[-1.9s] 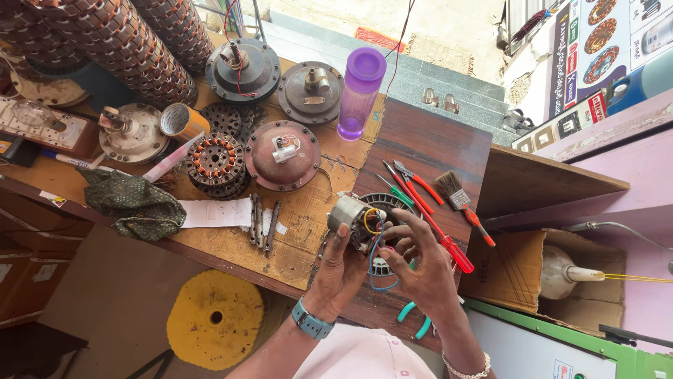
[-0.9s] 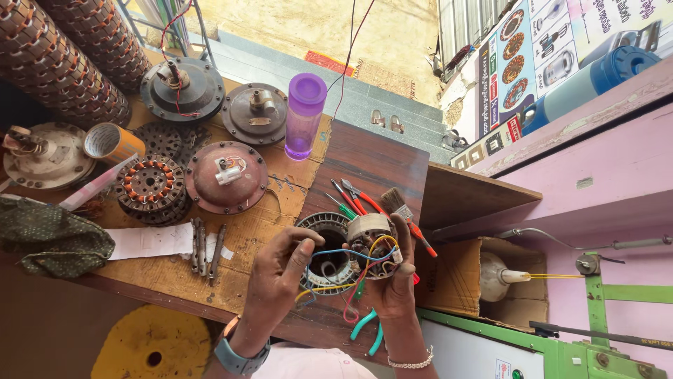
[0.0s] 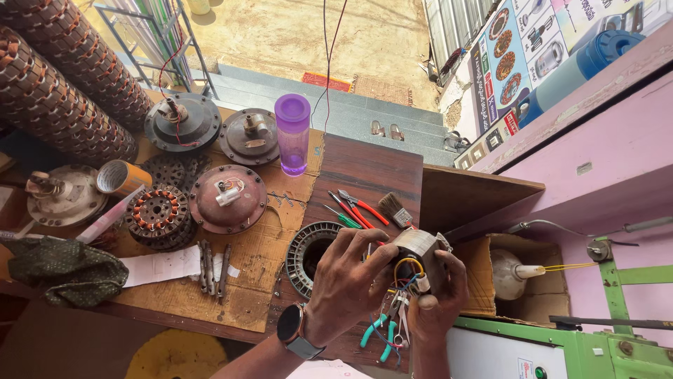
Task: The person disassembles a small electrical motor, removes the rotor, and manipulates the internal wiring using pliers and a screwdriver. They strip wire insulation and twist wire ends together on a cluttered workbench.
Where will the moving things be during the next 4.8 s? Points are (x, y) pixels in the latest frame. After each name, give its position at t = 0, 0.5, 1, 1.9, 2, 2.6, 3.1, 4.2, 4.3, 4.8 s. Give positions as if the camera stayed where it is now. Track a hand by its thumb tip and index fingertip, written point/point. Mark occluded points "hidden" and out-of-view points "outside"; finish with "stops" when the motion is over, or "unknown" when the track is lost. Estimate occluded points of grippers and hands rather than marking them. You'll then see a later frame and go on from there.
small metal motor stator: (419, 258) (418, 263) (425, 267) (432, 264) (431, 262) (431, 259) (423, 257) (406, 277) (395, 280) (313, 279)
bunch of red, yellow and blue wires: (402, 286) (401, 287) (424, 295) (414, 285) (416, 285) (421, 282) (416, 288) (419, 310) (406, 313) (335, 297)
left hand: (398, 270)/(395, 246) (389, 257)/(381, 255) (405, 284)/(398, 274) (404, 278)/(408, 237) (405, 271)/(408, 239) (403, 266)/(400, 258) (370, 274)/(369, 268) (239, 290)/(240, 289) (258, 298)/(260, 298) (326, 302)/(309, 247)
right hand: (430, 307)/(439, 255) (447, 304)/(442, 255) (467, 307)/(444, 254) (450, 303)/(450, 259) (460, 302)/(452, 257) (469, 298)/(456, 254) (472, 278)/(432, 244) (444, 258)/(421, 257) (431, 263)/(406, 258) (337, 252)/(320, 250)

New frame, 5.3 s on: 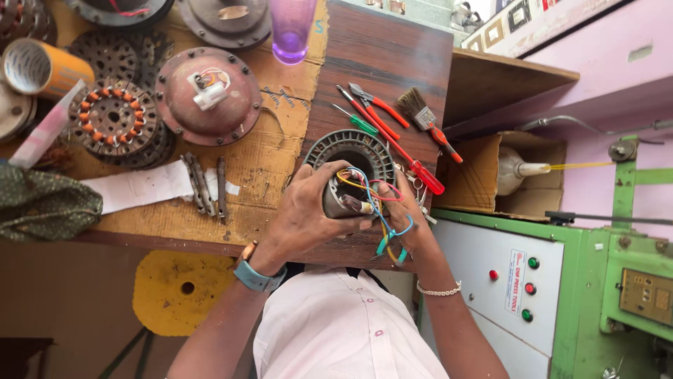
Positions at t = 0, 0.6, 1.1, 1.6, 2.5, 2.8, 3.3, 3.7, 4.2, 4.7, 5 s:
small metal motor stator: (345, 197) (345, 179) (351, 187) (340, 165) (337, 173) stops
steel scissors: (421, 202) (431, 215) (428, 214) (420, 214) (418, 220) (410, 222) (438, 224) (327, 218) (284, 233) (285, 240) (290, 230)
bunch of red, yellow and blue wires: (381, 208) (376, 201) (376, 207) (362, 194) (354, 204) stops
left hand: (367, 226)/(352, 165) (343, 190)/(383, 165) (346, 218)/(376, 156) (342, 191)/(359, 147) (321, 202)/(320, 185) (318, 199)/(317, 195) (316, 206)/(314, 199) (304, 218)/(301, 218) (302, 229)/(299, 231) (301, 233)/(300, 235) (301, 236)/(300, 239)
right hand: (379, 186)/(377, 171) (433, 227)/(431, 223) (416, 234)/(434, 218) (421, 241)/(429, 213) (426, 238)/(429, 223) (424, 240)/(425, 227) (432, 230)/(420, 223) (353, 253)/(344, 215) (333, 252)/(318, 224) (333, 254)/(321, 229) (343, 253)/(328, 228)

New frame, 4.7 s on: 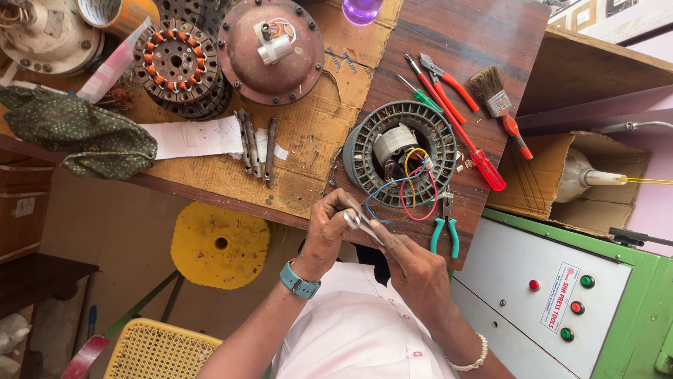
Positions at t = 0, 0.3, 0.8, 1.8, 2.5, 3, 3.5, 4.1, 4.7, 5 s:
steel scissors: (365, 227) (378, 216) (381, 215) (383, 218) (502, 215) (479, 198) stops
bunch of red, yellow and blue wires: (410, 188) (410, 188) (410, 188) (410, 188) (410, 188) (410, 188) (410, 200) (414, 202) (425, 207) (405, 199)
left hand: (354, 213)/(353, 215) (355, 217)/(353, 220) (352, 216)/(350, 218) (344, 220)/(342, 220) (330, 179)/(331, 180) (362, 191)/(361, 182) (385, 218)/(378, 208) (329, 222)/(317, 226) (438, 215)/(414, 186) (414, 207)/(404, 198)
right hand: (387, 241)/(380, 213) (397, 242)/(387, 214) (400, 244)/(387, 218) (397, 249)/(382, 217) (498, 228)/(493, 226) (483, 205)/(480, 197) (498, 191)/(492, 183) (466, 193)/(461, 186) (489, 216)/(484, 207) (494, 220)/(489, 211)

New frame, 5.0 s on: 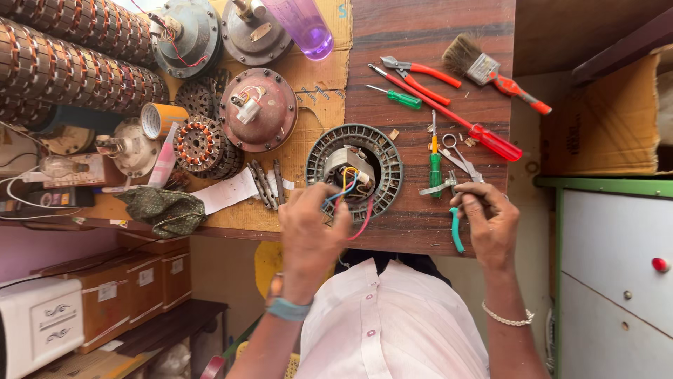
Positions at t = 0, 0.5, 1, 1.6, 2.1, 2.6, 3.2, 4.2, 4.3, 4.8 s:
small metal motor stator: (349, 169) (349, 169) (349, 181) (358, 205) (372, 173) (348, 204) hidden hidden hidden (339, 209)
grey ribbed cylindrical motor housing: (354, 171) (354, 171) (354, 171) (354, 171) (354, 171) (354, 171) (354, 171) (366, 193) (378, 198) (392, 198)
bunch of red, yellow and blue wires: (349, 198) (333, 198) (338, 191) (341, 187) (292, 188) (300, 231) (324, 211) (402, 189) (394, 199) (371, 226)
left hand: (347, 203)/(338, 198) (323, 210)/(331, 208) (326, 197)/(344, 190) (329, 195)/(342, 193) (242, 215)/(250, 231) (260, 249)/(263, 266) (283, 219)/(303, 232) (351, 192)/(343, 173) (331, 172)/(341, 175) (340, 166)/(336, 158)
right hand: (465, 196)/(457, 188) (523, 189)/(516, 181) (349, 208)/(359, 166) (362, 185)/(351, 165) (353, 174)/(347, 155) (341, 177)/(325, 168) (338, 206)/(325, 194) (360, 168)/(360, 164) (346, 178)/(345, 170) (329, 197)/(328, 192)

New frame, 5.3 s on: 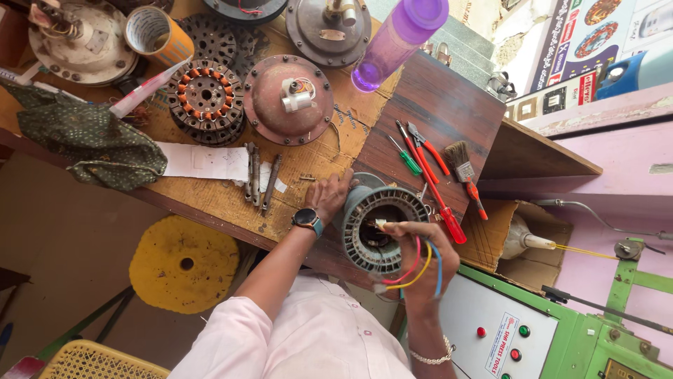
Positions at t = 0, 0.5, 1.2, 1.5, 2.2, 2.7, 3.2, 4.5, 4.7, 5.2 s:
small metal motor stator: (376, 232) (416, 217) (441, 251) (429, 262) (410, 260) (356, 224) (347, 235) (370, 222) (370, 226) (372, 220)
grey ribbed cylindrical motor housing: (382, 228) (385, 211) (424, 220) (424, 216) (423, 179) stops
bunch of red, yellow and blue wires: (421, 265) (561, 277) (557, 303) (552, 304) (468, 294) (346, 293) (298, 272) (335, 251) (335, 254) (340, 250)
left hand: (355, 183)/(348, 174) (355, 174)/(350, 167) (395, 248)/(403, 210) (413, 214)/(405, 193) (369, 232)/(360, 268) (346, 227)/(349, 235) (328, 237)/(322, 234) (356, 224)/(356, 212) (361, 224)/(356, 213) (367, 209)/(360, 204)
right hand: (396, 235)/(402, 231) (555, 231)/(557, 227) (498, 256)/(505, 254) (497, 261)/(503, 258) (438, 265)/(442, 260) (343, 270)/(334, 258) (454, 277)/(453, 270) (414, 275)/(427, 265) (419, 286)/(421, 273) (421, 295)/(424, 274)

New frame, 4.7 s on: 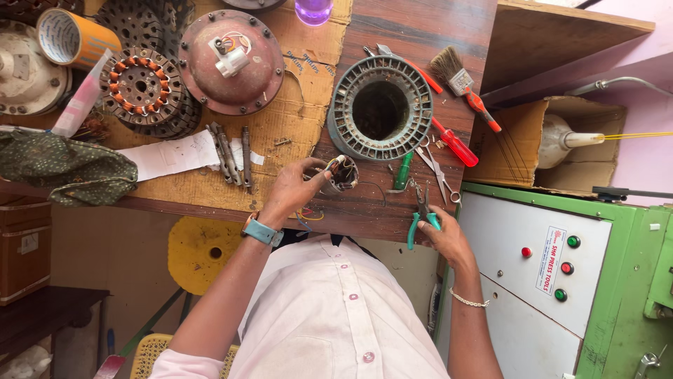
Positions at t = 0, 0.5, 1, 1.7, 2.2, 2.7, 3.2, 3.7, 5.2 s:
small metal motor stator: (341, 174) (344, 166) (344, 173) (331, 169) (326, 173) (321, 177) (314, 167) (329, 176) (329, 176)
teal-handled pliers: (423, 218) (413, 214) (345, 216) (328, 194) (330, 199) (323, 200) (314, 191) (391, 199) (413, 208)
bunch of red, yellow and blue wires: (309, 212) (315, 206) (308, 196) (307, 191) (298, 208) (292, 214) (286, 215) (284, 201) (349, 194)
left hand: (328, 174)/(324, 163) (333, 157)/(326, 153) (326, 172)/(322, 169) (316, 185)/(313, 179) (308, 192)/(310, 189) (305, 191)/(304, 189) (297, 185)/(298, 178) (277, 180)/(281, 180) (350, 203)/(352, 201)
right hand: (418, 223)/(421, 210) (416, 233)/(421, 211) (352, 231)/(339, 209) (332, 190)/(325, 187) (326, 197)/(324, 212) (312, 203)/(321, 214) (302, 205)/(311, 208) (383, 217)/(402, 186) (354, 198)/(352, 194)

